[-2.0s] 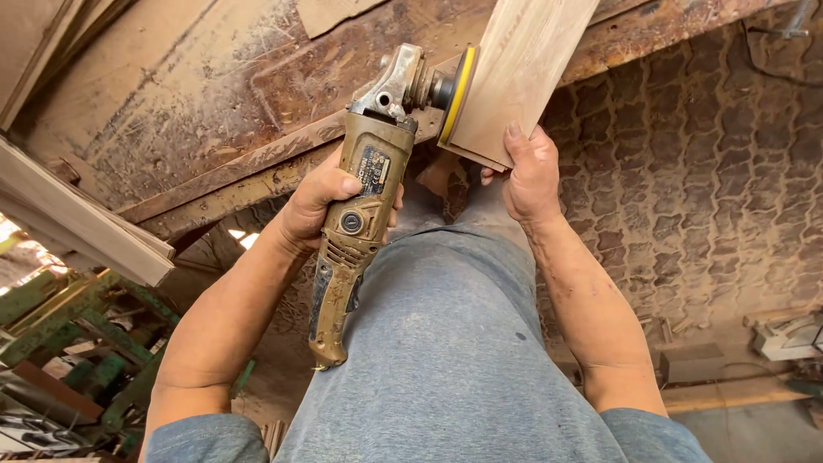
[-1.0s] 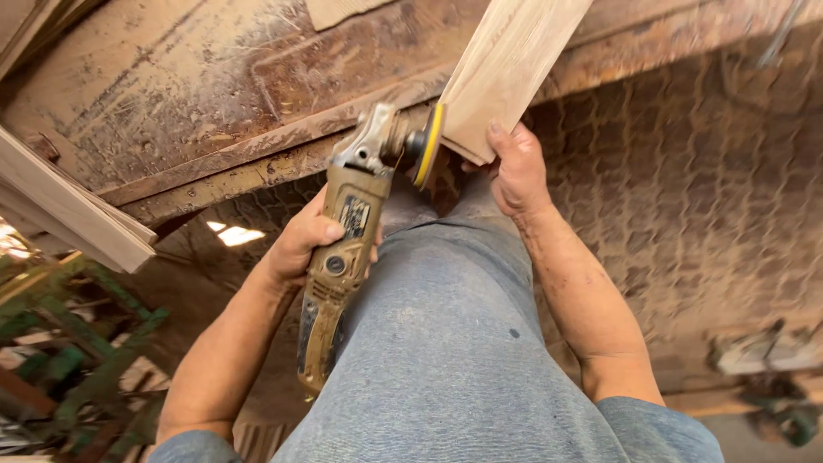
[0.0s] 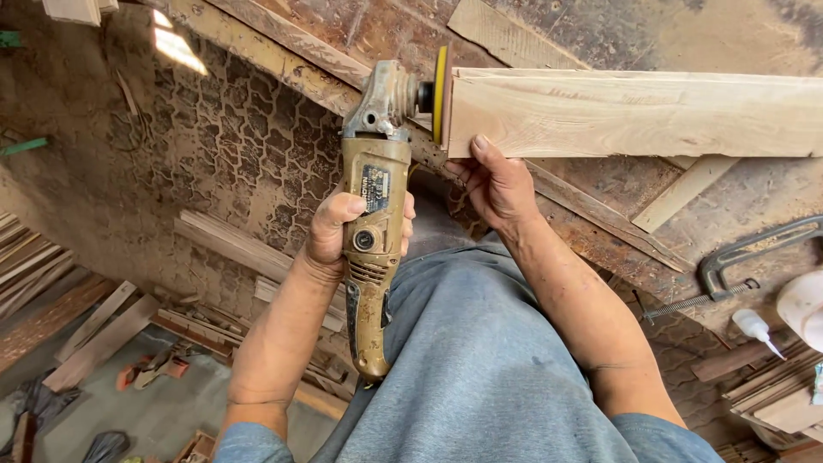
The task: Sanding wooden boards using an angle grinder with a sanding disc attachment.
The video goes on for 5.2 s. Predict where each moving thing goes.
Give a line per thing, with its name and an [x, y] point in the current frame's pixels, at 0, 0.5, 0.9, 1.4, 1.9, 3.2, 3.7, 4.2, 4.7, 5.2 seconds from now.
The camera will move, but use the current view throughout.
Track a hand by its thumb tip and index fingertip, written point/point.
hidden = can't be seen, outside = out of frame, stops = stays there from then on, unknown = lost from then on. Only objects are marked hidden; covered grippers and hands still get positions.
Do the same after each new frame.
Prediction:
angle grinder with yellow sanding disc: [375, 193] [374, 189] [318, 205] [233, 216] [179, 165] [423, 143] [493, 169] [287, 67] [437, 119] [545, 151]
pale wooden board: [643, 114] [637, 110] [624, 97] [529, 99] [441, 79] [471, 74] stops
left hand: [363, 211]/[396, 189] [357, 196]/[402, 192] [311, 225]/[335, 178] [225, 234]/[240, 182] [191, 178]/[179, 122] [412, 177]/[400, 163] [481, 197]/[459, 182] [279, 87]/[299, 95] [426, 144]/[419, 139] [541, 173]/[516, 162]
right hand: [479, 146]/[477, 133] [468, 145]/[467, 134] [484, 150]/[494, 117] [534, 102]/[527, 83] [437, 109]/[455, 48] [397, 149]/[412, 137] [477, 177]/[477, 167] [260, 71]/[289, 63] [417, 118]/[433, 114] [535, 147]/[542, 132]

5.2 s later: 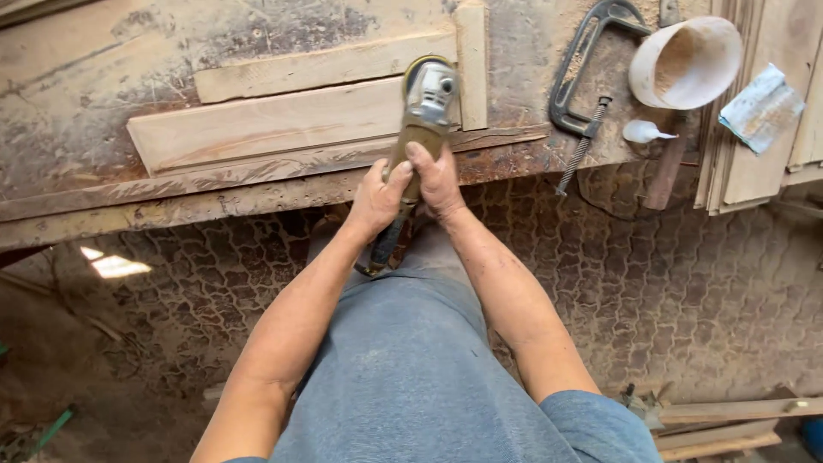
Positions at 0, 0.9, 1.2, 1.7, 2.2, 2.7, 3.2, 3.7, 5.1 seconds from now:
angle grinder with yellow sanding disc: [417, 144] [150, 206] [260, 179] [432, 145] [328, 179] [175, 205] [365, 173] [449, 173] [211, 234]
left hand: [414, 165]/[405, 167] [121, 232]/[167, 225] [247, 206]/[267, 201] [428, 167]/[416, 171] [318, 202]/[324, 204] [168, 228]/[201, 222] [360, 199]/[354, 196] [440, 198]/[430, 197] [192, 263]/[221, 253]
right hand: [406, 146]/[410, 131] [148, 217]/[161, 198] [246, 189]/[259, 177] [424, 145]/[426, 134] [317, 187]/[320, 183] [155, 221]/[179, 202] [347, 181]/[358, 168] [455, 179]/[445, 162] [197, 252]/[212, 232]

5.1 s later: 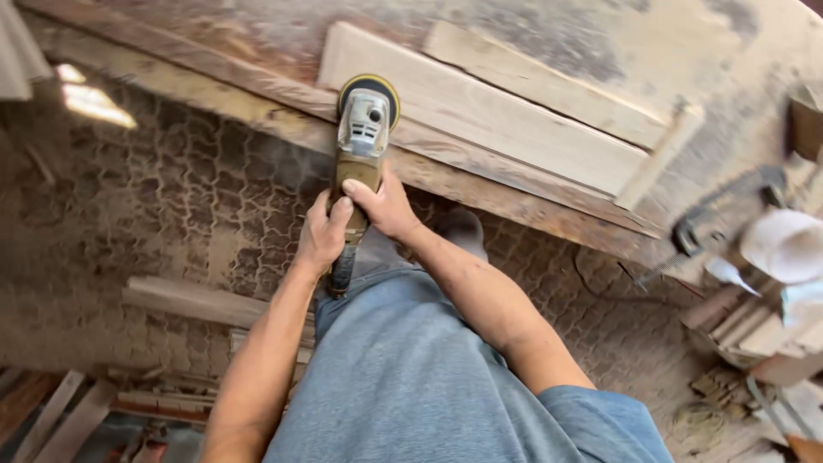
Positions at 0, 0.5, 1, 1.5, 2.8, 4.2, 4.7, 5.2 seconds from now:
angle grinder with yellow sanding disc: [359, 170] [568, 217] [493, 179] [604, 207] [200, 239] [242, 137] [253, 168] [266, 190]
pale wooden board: [482, 118] [482, 118] [482, 118] [482, 118] [428, 51] [441, 32] [465, 30] [420, 62]
left hand: [346, 197]/[344, 189] [570, 243]/[540, 230] [481, 213]/[460, 200] [609, 235]/[573, 216] [230, 250]/[195, 232] [249, 166]/[213, 138] [261, 196]/[227, 181] [296, 203]/[267, 200]
right hand: [343, 184]/[354, 167] [546, 237]/[543, 219] [474, 189]/[471, 191] [607, 211]/[587, 214] [322, 36]/[346, 23] [383, 64]/[339, 14] [392, 73]/outside [370, 88]/[388, 36]

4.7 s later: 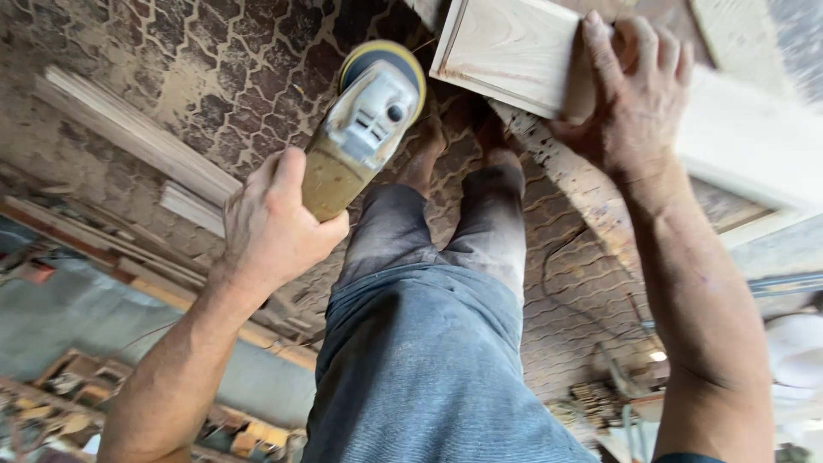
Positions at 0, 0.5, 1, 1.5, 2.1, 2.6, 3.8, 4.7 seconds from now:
angle grinder with yellow sanding disc: [342, 165] [342, 196] [376, 146] [386, 131] [391, 129] [411, 151] [389, 126] [429, 189]
pale wooden board: [643, 103] [566, 94] [555, 103] [552, 108] stops
left hand: [336, 207]/[301, 169] [377, 239]/[336, 206] [393, 180]/[361, 164] [400, 170]/[371, 148] [404, 167]/[373, 141] [419, 183]/[387, 159] [401, 162]/[370, 140] [430, 234]/[401, 208]
right hand: [551, 115]/[587, 9] [524, 126]/[590, 85] [529, 98]/[576, 29] [529, 97]/[573, 28] [530, 92]/[573, 24] [533, 87]/[575, 20] [530, 86]/[572, 20] [533, 80]/[572, 17]

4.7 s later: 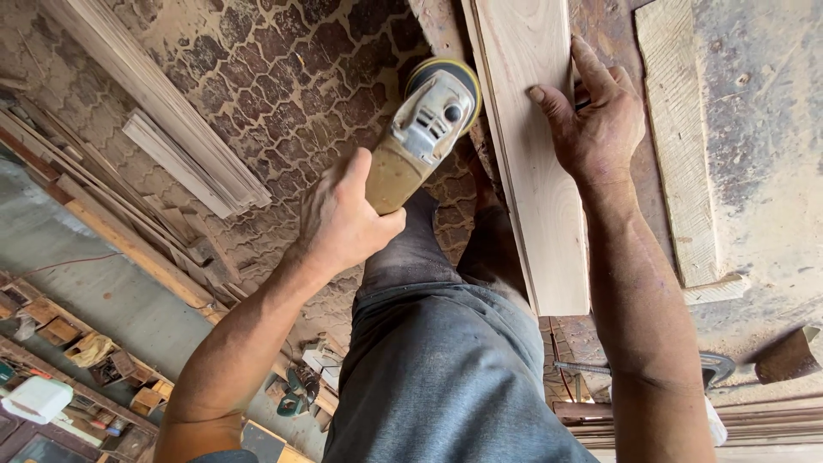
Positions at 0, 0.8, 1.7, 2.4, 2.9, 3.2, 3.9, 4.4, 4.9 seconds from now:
angle grinder with yellow sanding disc: [404, 161] [385, 91] [326, 138] [306, 80] [341, 60] [412, 104] [417, 108] [407, 120] [427, 180]
pale wooden board: [536, 126] [530, 124] [549, 188] [579, 161] [541, 183] [536, 190] [534, 195] [539, 186] [532, 185]
left hand: [393, 204]/[372, 171] [385, 131]/[362, 90] [350, 204]/[305, 120] [322, 144]/[294, 92] [347, 117]/[327, 61] [390, 151]/[392, 77] [390, 145]/[397, 78] [380, 162]/[387, 96] [400, 212]/[413, 151]
right hand: [528, 88]/[577, 40] [522, 92]/[573, 46] [526, 219]/[567, 188] [541, 187]/[621, 163] [522, 224]/[571, 199] [536, 252]/[572, 243] [543, 290]/[599, 308] [560, 293]/[604, 306] [568, 296]/[595, 297]

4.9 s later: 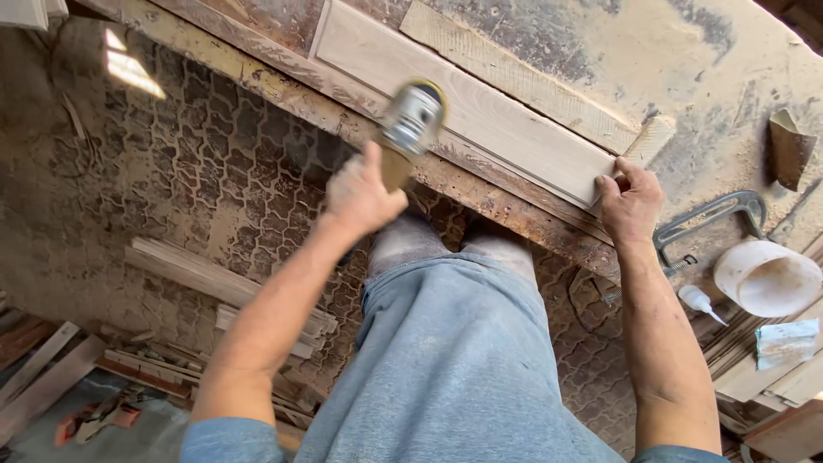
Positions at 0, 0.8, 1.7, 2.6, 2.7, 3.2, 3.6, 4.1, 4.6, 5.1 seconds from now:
angle grinder with yellow sanding disc: [396, 157] [457, 162] [312, 115] [78, 233] [90, 231] [72, 238] [27, 227] [0, 167] [42, 168] [142, 171]
pale wooden board: [465, 108] [472, 92] [464, 108] [291, 37] outside outside stops
pale wooden board: hidden hidden outside outside outside outside outside outside [409, 7] [439, 65]
left hand: [396, 192]/[374, 147] [449, 201]/[432, 152] [339, 140]/[311, 108] [88, 243]/[80, 224] [96, 239]/[88, 218] [93, 236]/[68, 222] [41, 226]/[32, 219] [24, 177]/[9, 159] [69, 182]/[65, 154] [167, 186]/[137, 146]
right hand: [599, 178]/[618, 157] [638, 179]/[659, 162] [546, 187]/[580, 139] [333, 77]/[361, 93] [289, 29]/[321, 45] outside outside outside [382, 4]/outside [466, 67]/[489, 43]

